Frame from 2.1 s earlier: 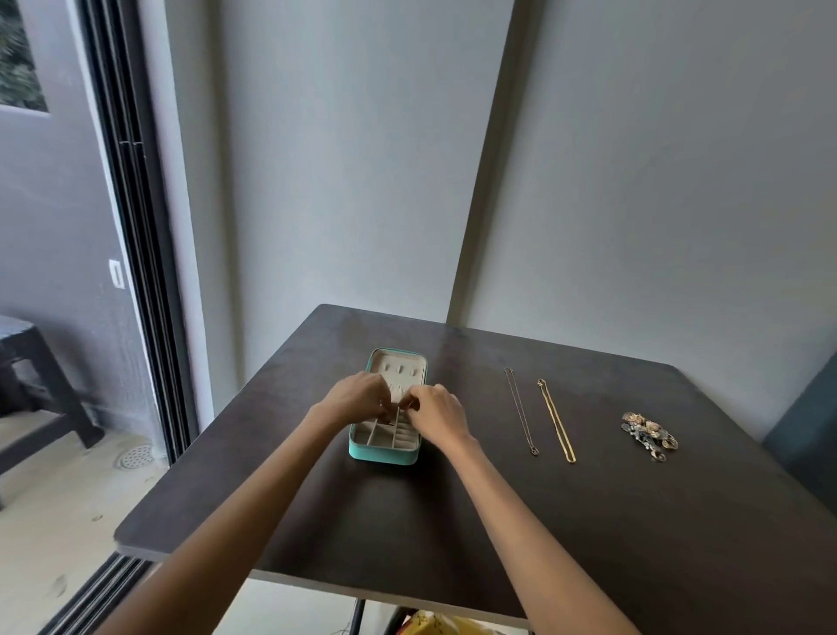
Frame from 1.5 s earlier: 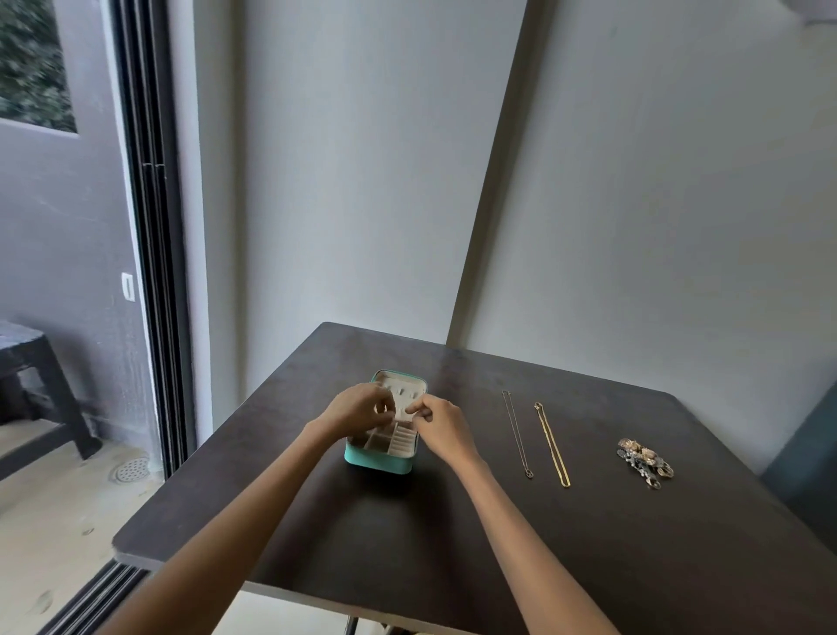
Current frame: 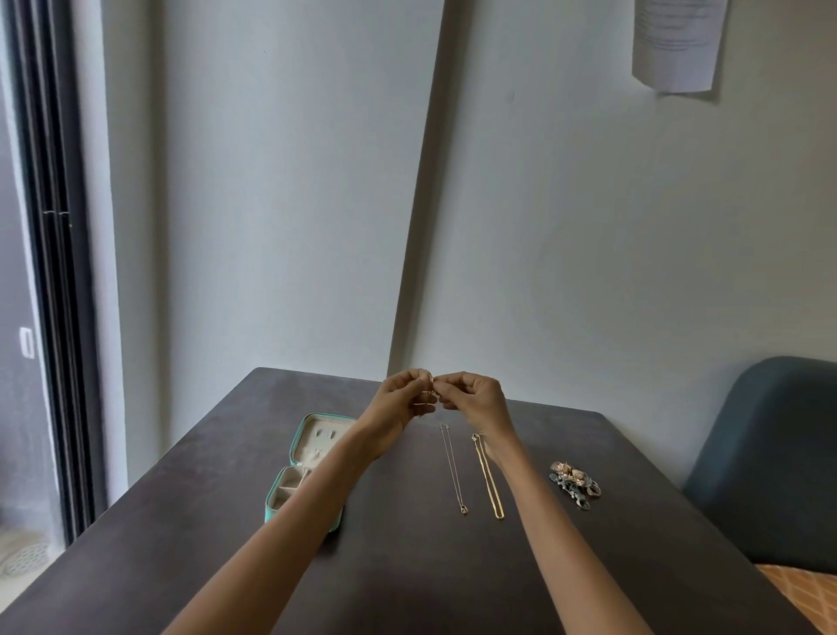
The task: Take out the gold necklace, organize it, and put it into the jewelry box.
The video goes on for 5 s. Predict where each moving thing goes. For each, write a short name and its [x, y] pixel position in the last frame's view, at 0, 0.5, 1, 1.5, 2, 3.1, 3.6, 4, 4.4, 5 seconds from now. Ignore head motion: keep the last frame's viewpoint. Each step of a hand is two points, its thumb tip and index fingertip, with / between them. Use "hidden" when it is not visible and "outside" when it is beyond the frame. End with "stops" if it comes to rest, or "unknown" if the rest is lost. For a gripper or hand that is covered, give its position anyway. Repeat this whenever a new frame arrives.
rose-gold necklace with ring pendant: [430, 394] [443, 382] [453, 402] [448, 431] [423, 458] [422, 460] [417, 456] [414, 451] [411, 461] [413, 461]
left hand: [428, 380]/[431, 385] [412, 388]/[420, 384] [416, 408]/[422, 416] [412, 378]/[415, 393] [452, 362]/[431, 398] [426, 414]/[416, 425] [420, 429]/[424, 434] [415, 429]/[422, 433] [411, 419]/[415, 420] [411, 413]/[418, 414]
right hand: [434, 383]/[433, 381] [471, 367]/[468, 370] [491, 374]/[492, 374] [488, 438]/[490, 441] [436, 440]/[439, 473] [401, 492]/[414, 502] [392, 486]/[397, 498] [395, 478]/[397, 485] [443, 478]/[414, 475] [439, 486]/[416, 487]

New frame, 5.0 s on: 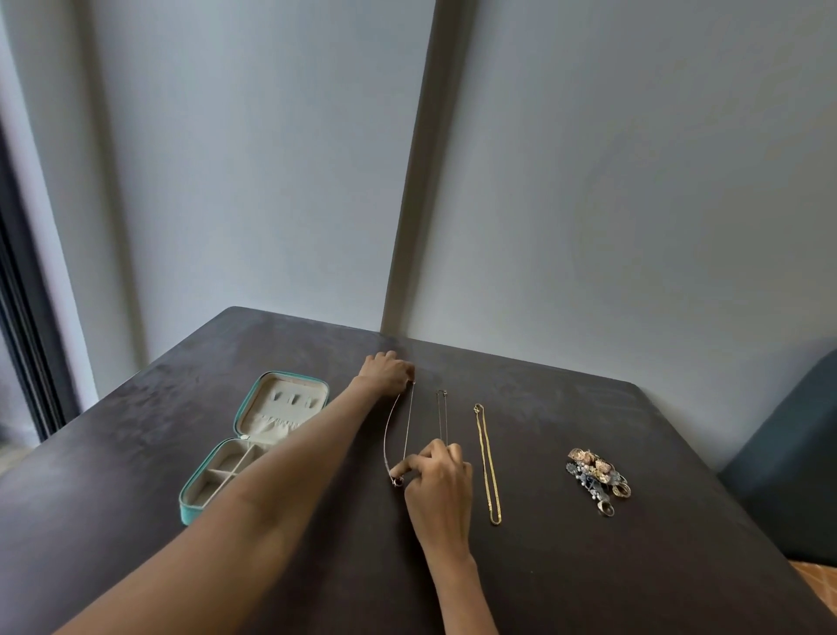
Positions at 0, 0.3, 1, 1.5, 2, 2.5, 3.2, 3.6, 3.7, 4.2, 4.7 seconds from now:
gold chain necklace: [488, 465] [488, 465] [488, 465] [488, 465] [488, 465] [488, 465] [488, 465] [488, 465] [495, 466] [500, 463] [497, 483]
rose-gold necklace with ring pendant: [399, 433] [402, 437] [408, 451] [411, 474] [408, 470] [410, 471] [389, 500] stops
left hand: [402, 375]/[412, 374] [402, 376]/[412, 376] [400, 383]/[412, 380] [398, 389]/[411, 384] [396, 388]/[411, 383] [398, 391]/[411, 384] [472, 394]/[475, 390] [474, 394]/[475, 390] [481, 392]/[478, 392] [501, 377]/[503, 366] [473, 309]/[470, 335]
right hand: [422, 476]/[393, 474] [433, 474]/[399, 464] [419, 471]/[403, 477] [427, 493]/[407, 492] [427, 486]/[404, 493] [431, 482]/[409, 489] [491, 408]/[490, 407] [489, 405]/[495, 405] [488, 404]/[493, 406] [521, 372]/[515, 378] [529, 362]/[518, 368]

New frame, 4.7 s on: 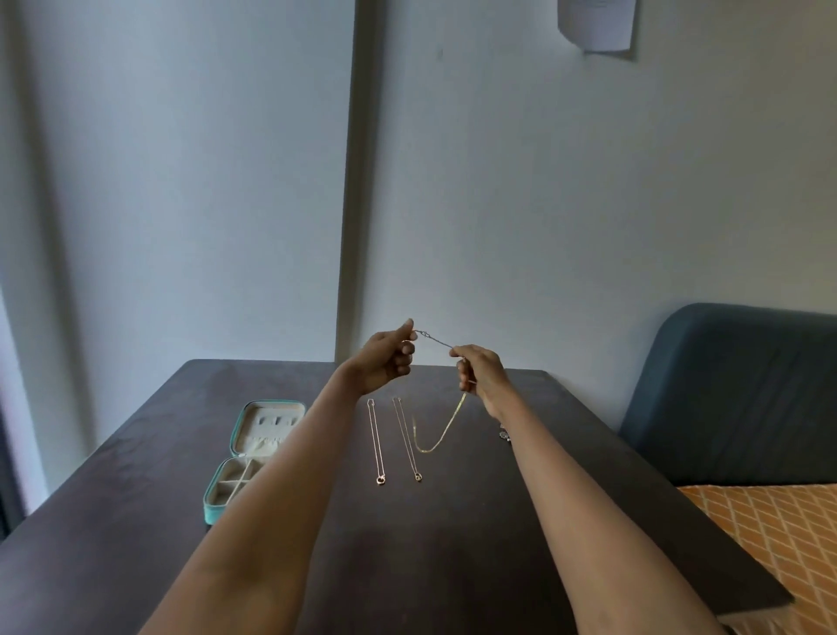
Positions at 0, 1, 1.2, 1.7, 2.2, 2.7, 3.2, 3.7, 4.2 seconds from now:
gold chain necklace: [442, 399] [435, 362] [415, 364] [411, 397] [418, 407] [416, 408] [422, 383] [409, 386] [403, 385]
left hand: [413, 321]/[413, 339] [423, 343]/[420, 362] [396, 336]/[402, 345] [416, 381]/[415, 393] [427, 389]/[429, 403] [416, 400]/[423, 393] [413, 397]/[416, 383] [391, 382]/[390, 372] [403, 403]/[391, 372]
right hand: [457, 353]/[450, 358] [443, 356]/[447, 375] [423, 374]/[423, 388] [411, 401]/[410, 404] [424, 405]/[428, 393] [422, 402]/[430, 395] [432, 371]/[431, 374] [420, 380]/[428, 371] [423, 375]/[429, 363]

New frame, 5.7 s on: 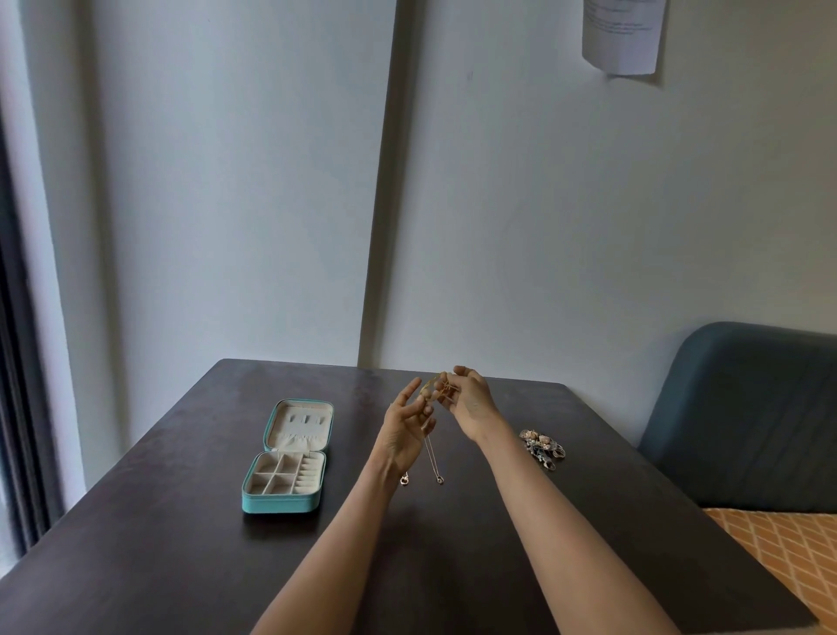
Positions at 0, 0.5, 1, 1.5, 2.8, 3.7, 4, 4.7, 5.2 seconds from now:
teal jewelry box: [289, 457] [289, 457] [289, 457] [293, 460] [312, 453] stops
gold chain necklace: [433, 390] [427, 388] [395, 386] [329, 403] [329, 395] [345, 391] [346, 394] [357, 385] [363, 388]
left hand: [427, 404]/[423, 382] [420, 408]/[415, 388] [353, 395]/[357, 378] [276, 434]/[272, 438] [327, 400]/[329, 393] [339, 402]/[339, 404] [335, 389]/[337, 392] [350, 379]/[355, 366] [340, 388]/[348, 367]
right hand: [446, 380]/[454, 370] [438, 375]/[444, 367] [399, 369]/[405, 363] [332, 387]/[338, 380] [329, 378]/[338, 374] [347, 374]/[359, 367] [344, 377]/[354, 372] [358, 403]/[365, 384] [382, 392]/[396, 384]

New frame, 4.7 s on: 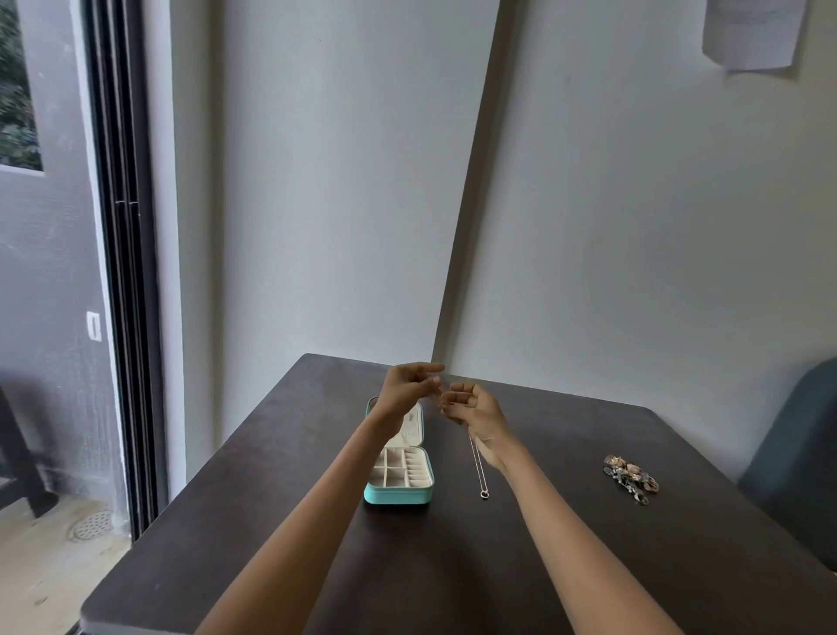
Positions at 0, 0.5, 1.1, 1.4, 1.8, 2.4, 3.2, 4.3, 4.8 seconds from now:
gold chain necklace: [442, 391] [447, 396] [464, 405] [477, 404] [482, 456] [494, 393] [504, 388] [484, 409] [485, 415]
left hand: [436, 385]/[440, 372] [425, 393]/[433, 372] [444, 400]/[449, 388] [467, 409]/[467, 400] [479, 392]/[483, 398] [471, 366]/[490, 369] [468, 353]/[479, 363] [475, 382]/[490, 379] [474, 389]/[499, 383]
right hand: [442, 410]/[449, 391] [466, 401]/[481, 394] [494, 413]/[505, 396] [488, 400]/[495, 377] [502, 391]/[505, 373] [513, 406]/[512, 403] [526, 401]/[522, 415] [500, 429]/[502, 423] [494, 423]/[489, 429]

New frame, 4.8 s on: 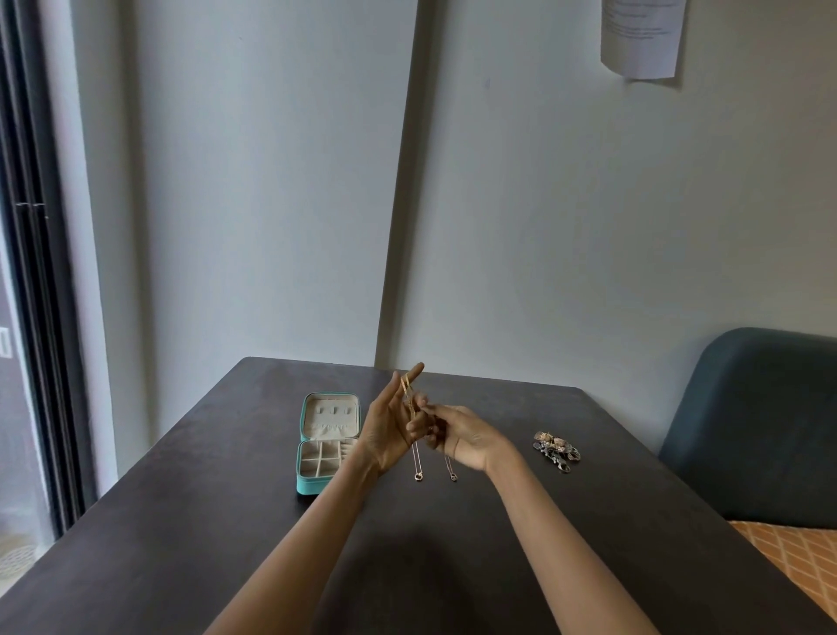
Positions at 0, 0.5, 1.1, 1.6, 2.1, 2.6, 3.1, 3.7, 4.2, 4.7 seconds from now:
gold chain necklace: [412, 399] [427, 402] [441, 401] [410, 409] [431, 424] [424, 423] [428, 422] [418, 419] [385, 403] [363, 394]
left hand: [400, 375]/[426, 369] [404, 385]/[409, 407] [424, 392]/[424, 420] [401, 380]/[414, 382] [429, 422]/[431, 433] [422, 403]/[424, 432] [428, 407]/[425, 428] [408, 400]/[415, 411] [383, 389]/[389, 386] [356, 391]/[362, 384]
right hand: [420, 406]/[416, 412] [449, 392]/[447, 393] [462, 381]/[459, 387] [419, 424]/[418, 435] [433, 430]/[439, 418] [424, 426]/[426, 410] [423, 414]/[434, 414] [420, 410]/[427, 398] [388, 396]/[383, 385] [366, 390]/[366, 396]

